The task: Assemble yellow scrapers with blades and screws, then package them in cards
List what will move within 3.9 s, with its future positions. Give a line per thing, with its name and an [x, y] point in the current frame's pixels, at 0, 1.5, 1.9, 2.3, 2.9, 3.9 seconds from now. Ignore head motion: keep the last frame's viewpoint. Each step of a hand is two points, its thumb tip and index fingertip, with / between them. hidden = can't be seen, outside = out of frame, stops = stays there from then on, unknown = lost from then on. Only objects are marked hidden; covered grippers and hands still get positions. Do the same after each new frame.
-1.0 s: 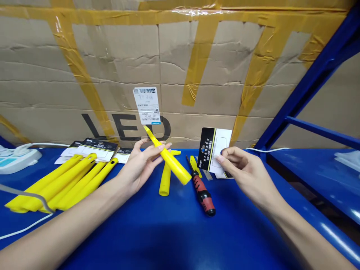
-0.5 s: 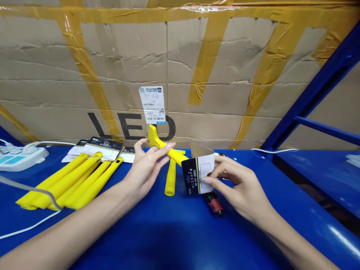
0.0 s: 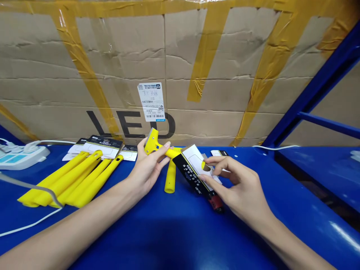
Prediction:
assembled yellow scraper: [170, 152] [200, 163] [187, 160] [145, 154] [102, 161] [102, 175]
black and white packaging card: [195, 171] [193, 157] [179, 131] [153, 119] [118, 140] [126, 151]
left hand: [168, 144]/[151, 134] [187, 146]/[184, 128] [157, 143]/[147, 126] [147, 159]/[148, 160] [86, 171]/[84, 165] [148, 173]/[147, 172]
right hand: [202, 176]/[216, 180] [186, 166]/[200, 146] [173, 131]/[190, 123] [144, 119]/[151, 114] [118, 136]/[112, 131] [164, 139]/[163, 139]

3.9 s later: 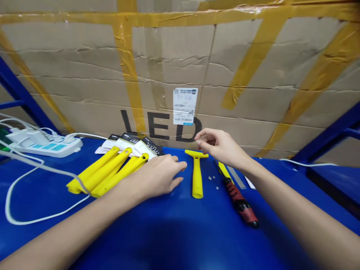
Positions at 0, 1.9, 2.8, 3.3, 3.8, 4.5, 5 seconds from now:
metal scraper blade: [236, 178] [236, 178] [236, 178] [242, 177] [236, 165] [240, 158] [232, 164]
right hand: [198, 143]/[196, 143] [242, 178]/[235, 168] [241, 179]/[236, 171] [243, 178]/[238, 170] [237, 169]/[236, 162] [234, 162]/[246, 163] [227, 164]/[234, 161]

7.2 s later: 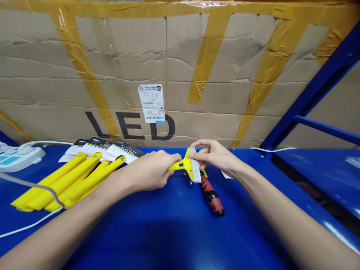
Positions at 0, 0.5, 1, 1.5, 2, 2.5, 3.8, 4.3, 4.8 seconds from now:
yellow scraper handle: [168, 167] [164, 165] [164, 166] [164, 167] [163, 167] [163, 166] [161, 165] stops
small yellow clamp plate: [200, 164] [200, 164] [206, 166] [205, 160] [201, 149] [188, 158] [185, 157] stops
left hand: [172, 170]/[178, 166] [169, 167]/[175, 162] [170, 169]/[175, 164] [170, 171]/[175, 166] [167, 173]/[174, 167] [169, 169]/[172, 164] [167, 169]/[170, 164] [166, 170]/[170, 164] [165, 168]/[171, 159]
right hand: [184, 155]/[190, 151] [200, 163]/[201, 157] [206, 173]/[204, 161] [210, 168]/[206, 163] [194, 149]/[205, 150] [185, 162]/[191, 154] [181, 159]/[186, 143] stops

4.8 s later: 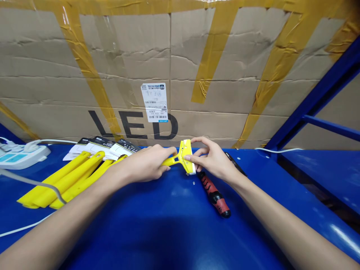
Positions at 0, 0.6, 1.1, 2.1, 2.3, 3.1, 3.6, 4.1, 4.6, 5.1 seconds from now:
small yellow clamp plate: [187, 156] [188, 155] [191, 153] [207, 149] [206, 146] [204, 147] [203, 149] [194, 153] [188, 161] [185, 164]
left hand: [168, 167]/[174, 158] [167, 169]/[173, 159] [169, 170]/[172, 163] [168, 173]/[173, 165] [168, 172]/[173, 165] [169, 172]/[176, 163] [169, 173]/[175, 164] [169, 173]/[174, 164] [172, 172]/[176, 164] [185, 163]/[169, 170]
right hand: [183, 158]/[188, 144] [184, 155]/[189, 150] [188, 150]/[194, 147] [201, 151]/[205, 147] [190, 155]/[192, 153] [186, 148]/[190, 149] [196, 149]/[199, 147] [189, 155]/[193, 149] [183, 164]/[189, 152] [182, 168]/[188, 157]

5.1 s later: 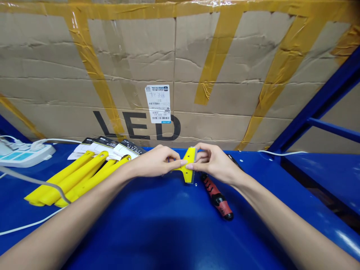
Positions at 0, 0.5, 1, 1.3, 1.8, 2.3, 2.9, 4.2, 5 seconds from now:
yellow scraper handle: [168, 165] [165, 164] [155, 165] [155, 169] [156, 169] [153, 169] [151, 170] [170, 163] [148, 187]
metal scraper blade: [194, 169] [191, 169] [177, 169] [180, 173] [183, 179] [178, 170] [179, 158] [198, 162] [171, 152]
small yellow clamp plate: [188, 165] [186, 166] [172, 168] [175, 172] [177, 171] [174, 169] [175, 165] [193, 159] hidden
small silver screw: hidden hidden hidden [191, 169] [178, 161] [174, 160] [174, 157] hidden hidden
small silver screw: hidden hidden [189, 175] [189, 175] [189, 175] [188, 174] [175, 173] hidden hidden
left hand: [188, 165]/[172, 171] [186, 167]/[168, 171] [172, 170]/[158, 172] [175, 176]/[160, 177] [178, 176]/[162, 178] [174, 173]/[159, 176] [176, 168]/[161, 174] [175, 167]/[197, 168] [166, 166]/[164, 155]
right hand: [185, 169]/[191, 158] [185, 165]/[190, 160] [198, 173]/[193, 173] [196, 171]/[194, 172] [186, 167]/[183, 174] [203, 183]/[201, 184] [179, 174]/[181, 183] [189, 163]/[194, 161] [192, 177]/[188, 182]

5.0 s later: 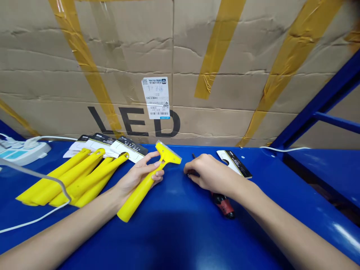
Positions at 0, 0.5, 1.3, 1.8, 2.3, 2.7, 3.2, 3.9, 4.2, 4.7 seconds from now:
yellow scraper handle: [146, 186] [143, 191] [145, 194] [144, 198] [145, 192] [148, 196] [147, 197] [160, 195] [157, 190] [155, 190]
metal scraper blade: [170, 149] [170, 152] [173, 153] [177, 157] [169, 152] [175, 156] [176, 157] [186, 154] [178, 150] [173, 150]
red and black screwdriver: [222, 203] [222, 203] [222, 203] [222, 203] [222, 203] [222, 203] [222, 203] [218, 189] [229, 172] [224, 176]
small silver nut: hidden hidden hidden hidden [191, 177] [179, 160] hidden hidden hidden hidden
left hand: [164, 164]/[163, 152] [164, 167]/[162, 157] [166, 173]/[166, 163] [166, 174]/[166, 164] [163, 167]/[160, 156] [169, 172]/[168, 162] [169, 177]/[169, 166] [180, 169]/[174, 158] [173, 165]/[168, 155] [168, 163]/[164, 154]
right hand: [192, 174]/[188, 179] [192, 173]/[187, 176] [184, 169]/[182, 169] [181, 174]/[185, 159] [196, 177]/[192, 177] [183, 160]/[184, 161] [176, 162]/[180, 156] [207, 185]/[206, 170] [219, 171]/[213, 158] [219, 177]/[214, 172]

